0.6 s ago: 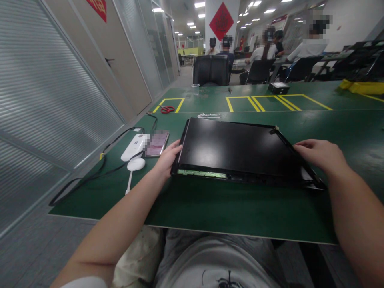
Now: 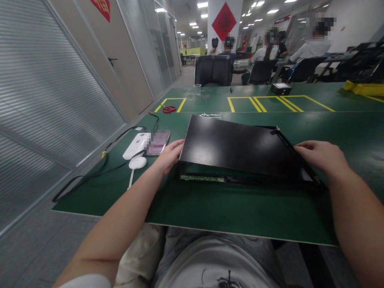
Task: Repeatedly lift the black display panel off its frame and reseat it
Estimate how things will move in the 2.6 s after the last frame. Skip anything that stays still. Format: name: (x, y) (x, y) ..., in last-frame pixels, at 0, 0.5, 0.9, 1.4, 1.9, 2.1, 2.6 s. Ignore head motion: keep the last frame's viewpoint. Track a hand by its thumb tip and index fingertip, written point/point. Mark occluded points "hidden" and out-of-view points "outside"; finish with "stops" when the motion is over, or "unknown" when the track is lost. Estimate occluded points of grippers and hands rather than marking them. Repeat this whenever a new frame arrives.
black display panel: (239, 148) (239, 147) (239, 148) (239, 146) (241, 141) (240, 142) (250, 133)
left hand: (190, 145)/(190, 142) (189, 143)/(189, 143) (189, 146)/(189, 143) (191, 148)/(193, 137) (191, 149)/(193, 134) (188, 146)/(192, 133) (179, 140)/(186, 131)
right hand: (295, 148)/(295, 150) (295, 149)/(295, 150) (295, 149)/(296, 150) (297, 148)/(294, 148) (295, 147)/(294, 151) (294, 146)/(295, 148) (327, 130)/(303, 130)

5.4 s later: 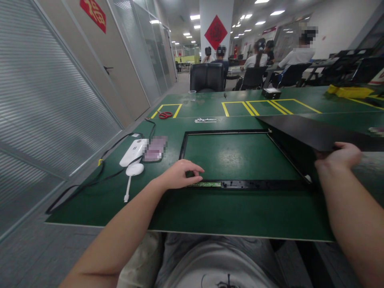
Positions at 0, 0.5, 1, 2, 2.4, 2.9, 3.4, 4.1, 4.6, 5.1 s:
black display panel: (321, 134) (318, 134) (310, 132) (291, 127) (279, 126) (265, 129) (236, 143) (231, 151) (233, 153) (234, 154)
left hand: (202, 179)/(205, 175) (201, 192)/(207, 177) (202, 192)/(208, 178) (185, 154)/(183, 142) (172, 140)/(177, 138) (174, 143)/(178, 141) (173, 144)/(177, 137) (185, 150)/(183, 143) (188, 153)/(185, 148) (190, 154)/(187, 149)

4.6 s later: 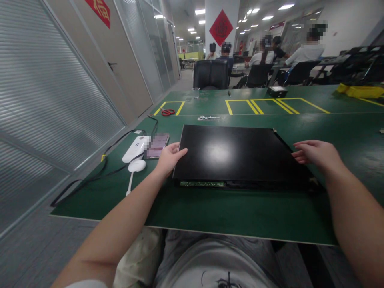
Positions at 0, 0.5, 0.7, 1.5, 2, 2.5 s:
left hand: (190, 151)/(187, 146) (192, 152)/(189, 147) (192, 153)/(188, 147) (191, 151)/(187, 147) (186, 148)/(184, 141) (181, 144)/(181, 137)

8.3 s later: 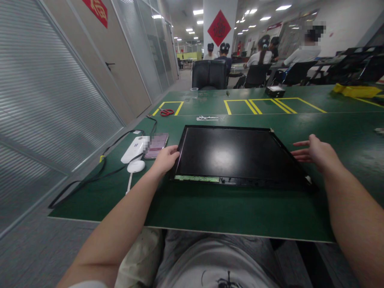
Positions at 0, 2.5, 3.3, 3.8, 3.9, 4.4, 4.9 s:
black display panel: (235, 151) (238, 138) (278, 129) (300, 130) (305, 131) (327, 131) (323, 132)
left hand: (182, 155)/(184, 149) (184, 148)/(182, 132) (167, 136)/(173, 140) (169, 138)/(173, 143) (173, 140)/(175, 144) (182, 146)/(178, 147) (183, 155)/(181, 151)
right hand: (310, 138)/(292, 146) (297, 138)/(293, 141) (323, 135)/(324, 130) unknown

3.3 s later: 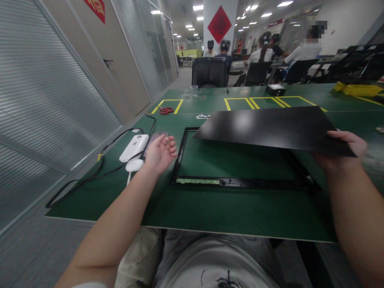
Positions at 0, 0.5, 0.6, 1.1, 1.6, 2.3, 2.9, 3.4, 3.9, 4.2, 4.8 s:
black display panel: (279, 128) (301, 129) (306, 129) (328, 130) (325, 131) (324, 131) (321, 128) (296, 123) (269, 129) (252, 119) (241, 128)
left hand: (166, 135)/(172, 139) (168, 137)/(172, 142) (172, 139)/(173, 142) (181, 145)/(177, 146) (182, 154)/(180, 150) (177, 159)/(181, 151) (181, 158)/(181, 152) (181, 149)/(180, 146) (181, 141)/(180, 138) (180, 145)/(175, 134) (182, 148)/(175, 139)

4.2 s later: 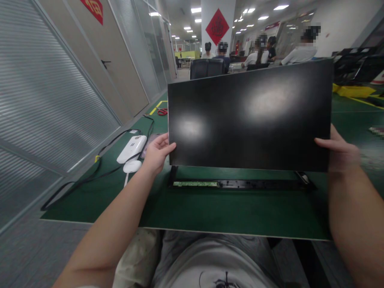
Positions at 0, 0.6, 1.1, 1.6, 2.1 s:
black display panel: (249, 120) (239, 129) (237, 138) (237, 140) (235, 141)
left hand: (178, 145)/(173, 135) (180, 149)/(173, 140) (184, 155)/(175, 146) (184, 155)/(177, 143) (185, 156)/(177, 142)
right hand: (311, 141)/(310, 122) (290, 146)/(288, 134) (288, 149)/(287, 140) (289, 149)/(287, 141) (286, 152)/(284, 144)

